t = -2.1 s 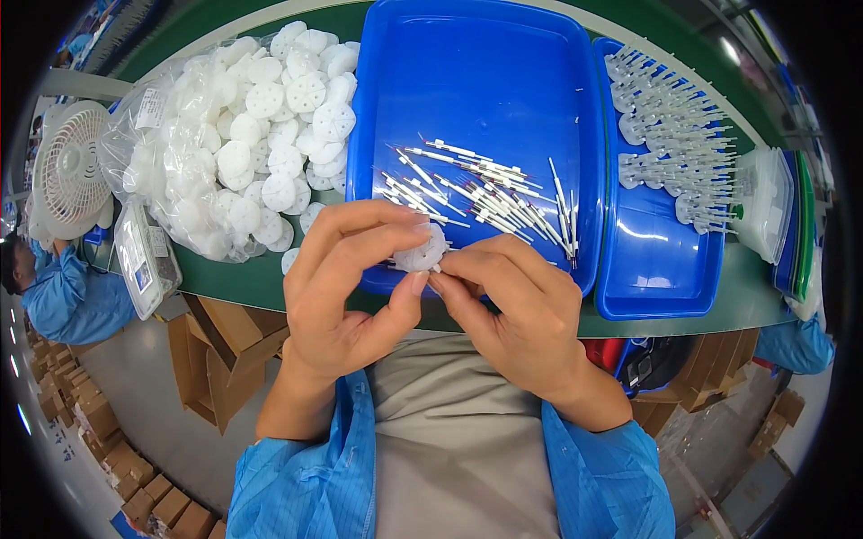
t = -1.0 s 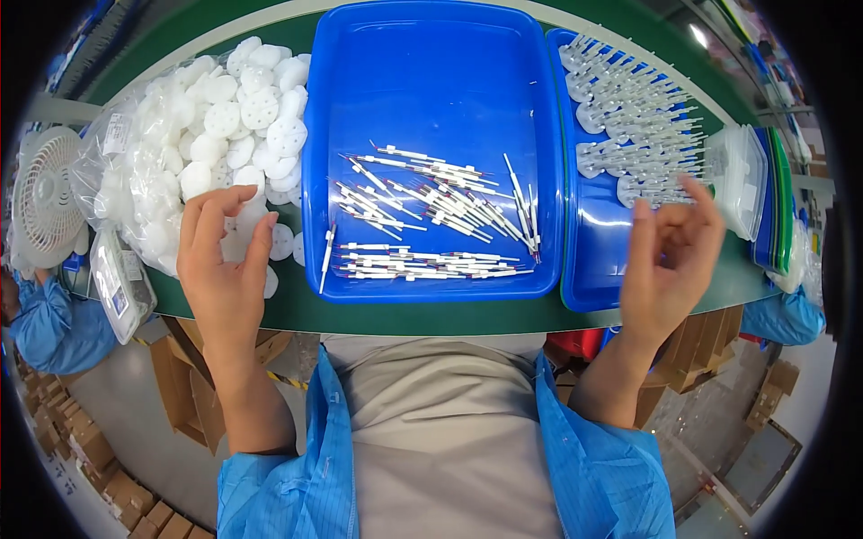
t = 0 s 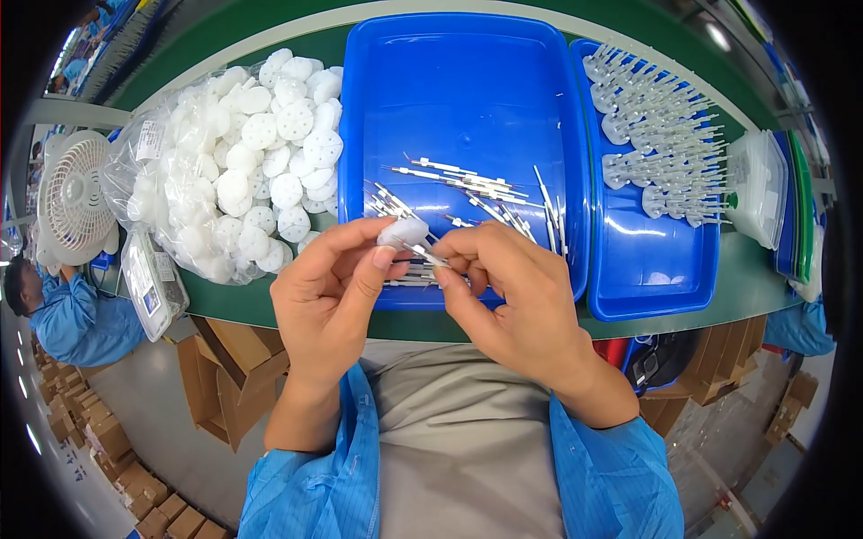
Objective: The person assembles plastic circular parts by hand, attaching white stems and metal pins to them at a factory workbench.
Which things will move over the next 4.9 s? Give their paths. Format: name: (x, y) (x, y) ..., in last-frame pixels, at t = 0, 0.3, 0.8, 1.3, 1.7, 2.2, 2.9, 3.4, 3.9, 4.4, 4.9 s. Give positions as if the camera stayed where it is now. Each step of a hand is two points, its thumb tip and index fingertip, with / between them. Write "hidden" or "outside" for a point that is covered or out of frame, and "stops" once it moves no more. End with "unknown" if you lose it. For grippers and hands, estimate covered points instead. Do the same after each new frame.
white plastic disc: (402, 233) (401, 235) (403, 243) (407, 240) (413, 254) (420, 258) (404, 251) (394, 236) (407, 238) (408, 241) (411, 252)
white stem with metal pin: (437, 261) (436, 263) (436, 268) (434, 265) (431, 268) (433, 270) (427, 284) (404, 280) (430, 282) (431, 283) (430, 291)
white stem with metal pin: hidden hidden hidden hidden hidden hidden hidden (452, 253) (440, 253) (436, 257) (431, 264)
left hand: (387, 254)/(384, 220) (394, 258)/(387, 225) (388, 260)/(375, 234) (400, 267)/(389, 237) (409, 272)/(397, 249) (414, 279)/(404, 254) (401, 278)/(392, 246) (372, 249)/(366, 224) (395, 263)/(391, 230) (393, 267)/(393, 237) (398, 269)/(394, 244)
right hand: (446, 279)/(444, 257) (451, 287)/(442, 257) (453, 295)/(443, 263) (440, 288)/(443, 272) (434, 286)/(443, 276) (433, 286)/(442, 273) (443, 271)/(449, 243) (456, 261)/(464, 244) (444, 268)/(451, 253) (437, 273)/(448, 262) (434, 277)/(445, 266)

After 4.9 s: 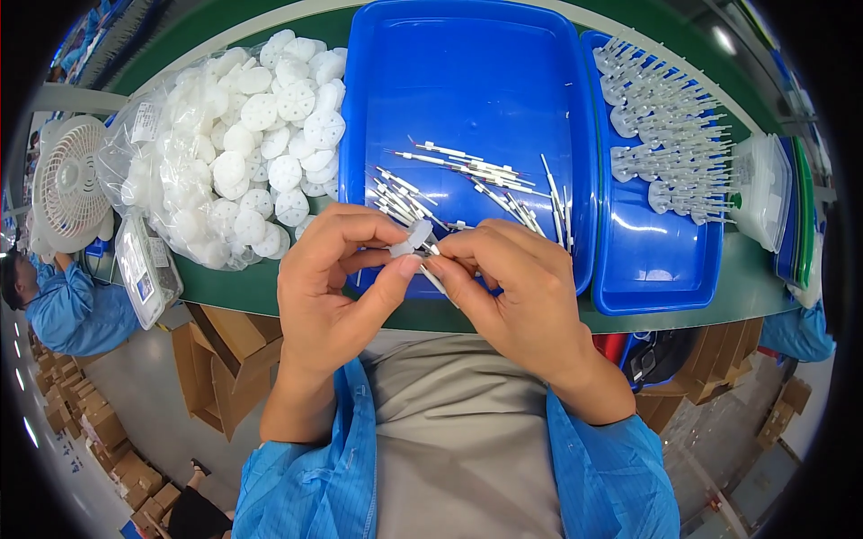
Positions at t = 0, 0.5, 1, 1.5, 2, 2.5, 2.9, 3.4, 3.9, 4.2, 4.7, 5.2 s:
white stem with metal pin: (433, 279) (435, 295) (422, 286) (409, 276) (417, 287) hidden hidden hidden hidden hidden hidden hidden
white stem with metal pin: (434, 251) (434, 254) (432, 260) (425, 273) (426, 276) hidden hidden hidden hidden hidden hidden hidden
white stem with metal pin: hidden hidden hidden (481, 252) (446, 241) (444, 249) (438, 260) (437, 256) (433, 264) (429, 276) (440, 284) hidden
white stem with metal pin: hidden hidden hidden hidden hidden hidden hidden hidden hidden (485, 246) (447, 241) (449, 248)
left hand: (400, 256)/(397, 230) (408, 260)/(402, 241) (405, 266)/(409, 232) (391, 245)/(382, 223) (392, 246)/(388, 208) (399, 261)/(404, 230) (409, 264)/(403, 243) (416, 264)/(407, 242) (411, 263)/(419, 229) (398, 253)/(387, 231) (393, 247)/(381, 200) (408, 259)/(411, 229)
right hand: (437, 265)/(449, 253) (435, 266)/(447, 257) (435, 273)/(440, 252) (489, 256)/(489, 242) (456, 257)/(463, 243) (452, 268)/(455, 255) (442, 277)/(450, 268) (440, 273)/(447, 259) (438, 282)/(440, 258) (489, 257)/(490, 235) (458, 256)/(460, 239) (457, 265)/(461, 250)

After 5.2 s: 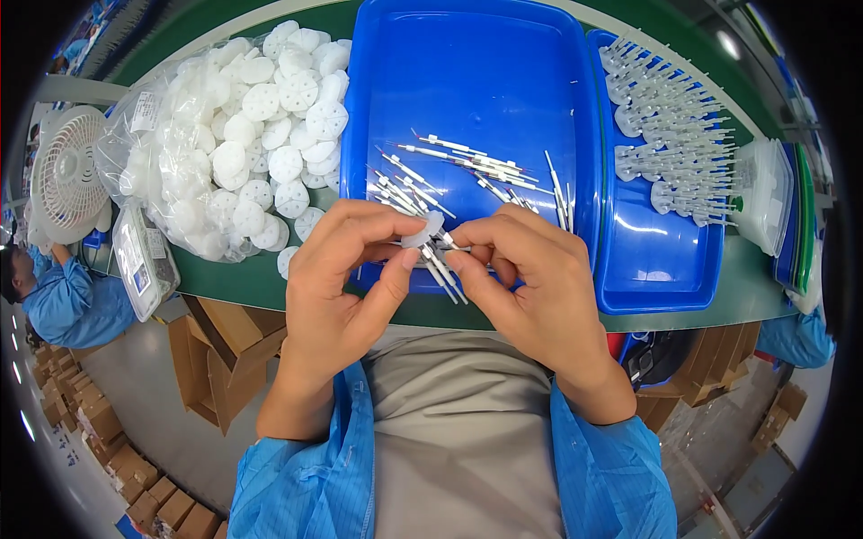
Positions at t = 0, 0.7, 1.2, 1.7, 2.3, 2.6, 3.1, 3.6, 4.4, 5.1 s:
white plastic disc: (423, 229) (423, 241) (425, 239) (414, 222) (406, 222) (402, 219) (415, 225) (419, 236) (428, 260) (385, 309)
white stem with metal pin: (450, 243) (439, 251) (437, 257) (441, 257) (443, 265) (440, 256) (445, 267) hidden hidden hidden
white stem with metal pin: hidden hidden hidden hidden (479, 236) (480, 233) (452, 244) (440, 249) (443, 266) (417, 295)
left hand: (409, 253)/(412, 223) (417, 258)/(406, 237) (415, 262)/(423, 224) (392, 240)/(387, 222) (378, 236)/(380, 206) (381, 239)/(385, 209) (390, 248)/(392, 214) (417, 256)/(406, 227) (425, 270)/(412, 236) (397, 302)/(385, 273)
right hand: (459, 260)/(463, 245) (445, 266)/(450, 253) (442, 273)/(446, 250) (498, 257)/(500, 245) (486, 241)/(488, 225) (490, 236)/(497, 227) (464, 257)/(467, 243) (449, 266)/(458, 254) (449, 280)/(455, 259) (424, 305)/(428, 288)

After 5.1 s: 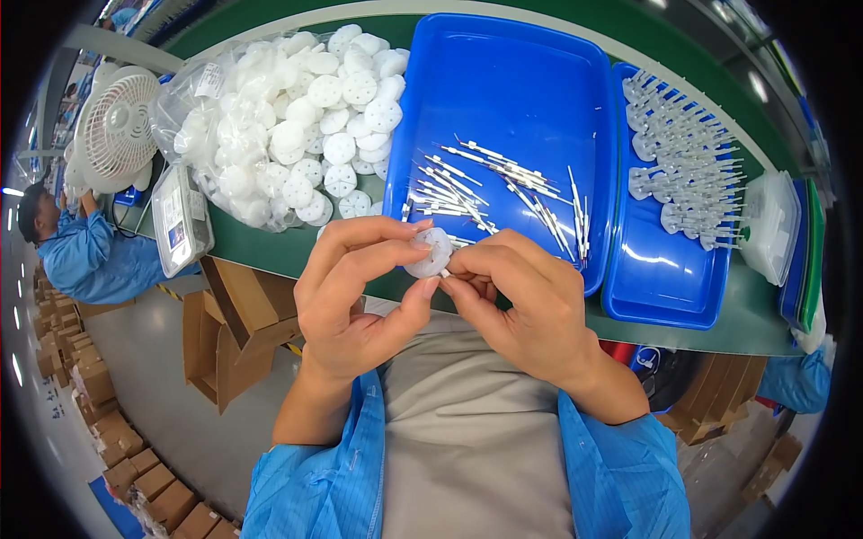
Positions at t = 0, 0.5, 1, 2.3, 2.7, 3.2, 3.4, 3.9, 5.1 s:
white plastic disc: (429, 252) (449, 247) (465, 249) (710, 192) stops
white plastic disc: hidden hidden hidden hidden (329, 156) (391, 154) (444, 172) (466, 183) (469, 198)
white stem with metal pin: (445, 272) (470, 258) (483, 256) hidden hidden hidden hidden hidden hidden
bunch of white stems with pins: (523, 189) (523, 189) (523, 189) (523, 189) (512, 184) (516, 205) hidden hidden hidden
white stem with metal pin: hidden hidden hidden hidden hidden hidden (494, 202) (503, 204) (481, 214)
left hand: (426, 278)/(421, 246) (453, 260)/(456, 230) (463, 257)/(473, 225) (355, 167)/(347, 138) (347, 161)/(344, 138) (376, 158)/(379, 139) (432, 181)/(432, 156) (449, 190)/(452, 166) (464, 215)/(457, 192)
right hand: (450, 284)/(456, 265) (471, 271)/(476, 247) (486, 268)/(494, 242) (631, 232)/(636, 232) (525, 214)/(531, 184) (522, 211)/(525, 197) (496, 209)/(503, 191) (504, 219)/(508, 197) (479, 226)/(487, 215)

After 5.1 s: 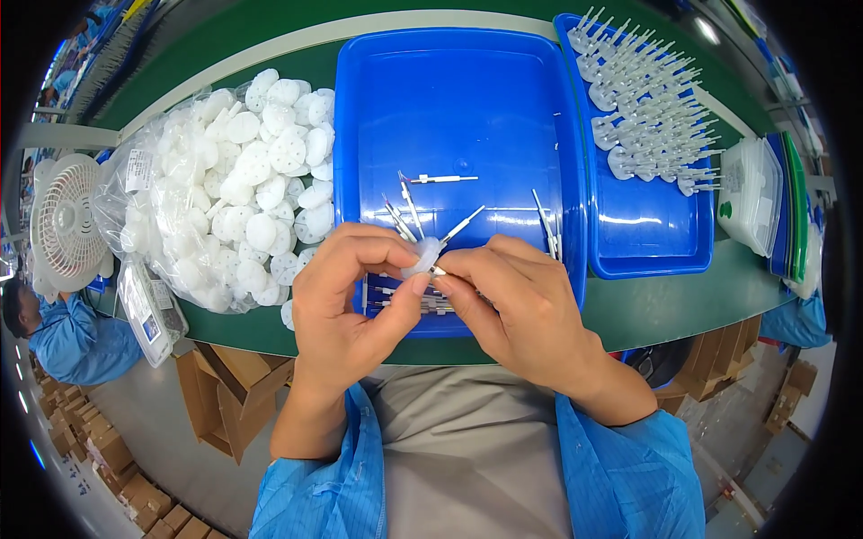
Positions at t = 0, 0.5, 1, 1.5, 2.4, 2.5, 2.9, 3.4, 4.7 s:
white plastic disc: (423, 257) (413, 250) (391, 232) (411, 240) (416, 249) (415, 255) (417, 263) (414, 256) (412, 252)
white stem with metal pin: (440, 272) (432, 271) (410, 272) (429, 283) (436, 282) (437, 288) (441, 311) hidden hidden
white stem with metal pin: hidden hidden (457, 259) (446, 253) (443, 260) (438, 266) (435, 274) (431, 275) (415, 301)
left hand: (422, 276)/(409, 255) (408, 275)/(406, 236) (374, 250)/(367, 227) (394, 260)/(390, 224) (402, 274)/(401, 244) (407, 277)/(402, 247) (409, 279)/(399, 260) (407, 278)/(401, 240) (390, 265)/(386, 227)
right hand: (439, 286)/(446, 274) (451, 277)/(444, 252) (478, 264)/(483, 251) (463, 270)/(461, 251) (460, 280)/(458, 268) (452, 282)/(454, 271) (442, 286)/(450, 280) (439, 288)/(441, 270) (462, 267)/(463, 246)

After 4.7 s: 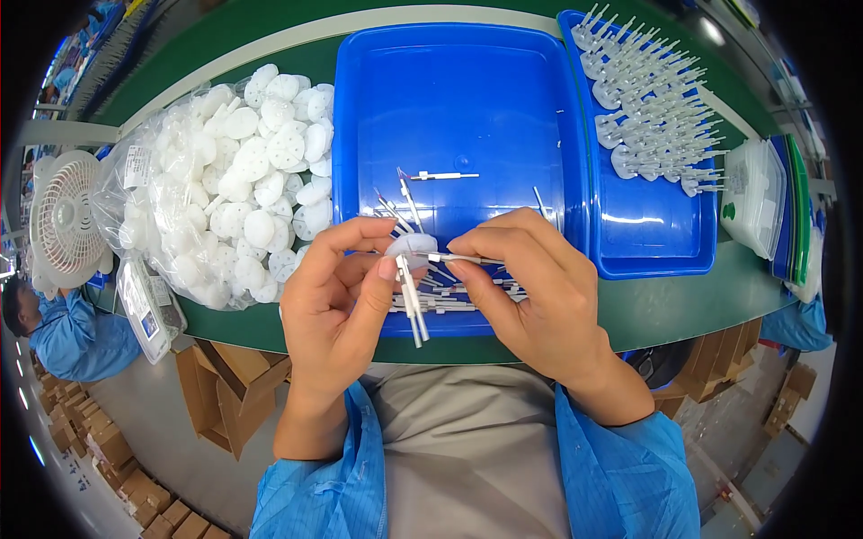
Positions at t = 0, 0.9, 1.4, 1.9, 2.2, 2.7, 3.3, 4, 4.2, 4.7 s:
white plastic disc: (411, 249) (408, 248) (411, 257) (412, 263) (410, 256) (399, 249) (413, 253) (417, 257) (413, 263) (415, 269)
white stem with metal pin: (458, 257) (443, 264) (435, 268) (428, 273) (426, 275) (426, 277) (426, 310) hidden hidden hidden
white stem with metal pin: hidden hidden hidden hidden hidden (448, 259) (471, 255) (445, 265) (435, 274) (431, 277)
left hand: (389, 263)/(385, 224) (393, 274)/(393, 243) (399, 277)/(395, 251) (404, 279)/(392, 262) (409, 277)/(396, 249) (397, 273)/(395, 242) (391, 265)/(380, 227) (405, 283)/(404, 249) (408, 283)/(400, 258) (408, 285)/(400, 264)
right hand: (462, 265)/(462, 244) (452, 282)/(456, 272) (442, 284)/(452, 271) (432, 282)/(437, 271) (437, 284)/(435, 264) (452, 272)/(453, 250) (461, 262)/(462, 228) (452, 282)/(459, 275) (441, 291)/(453, 285) (437, 290)/(448, 283)

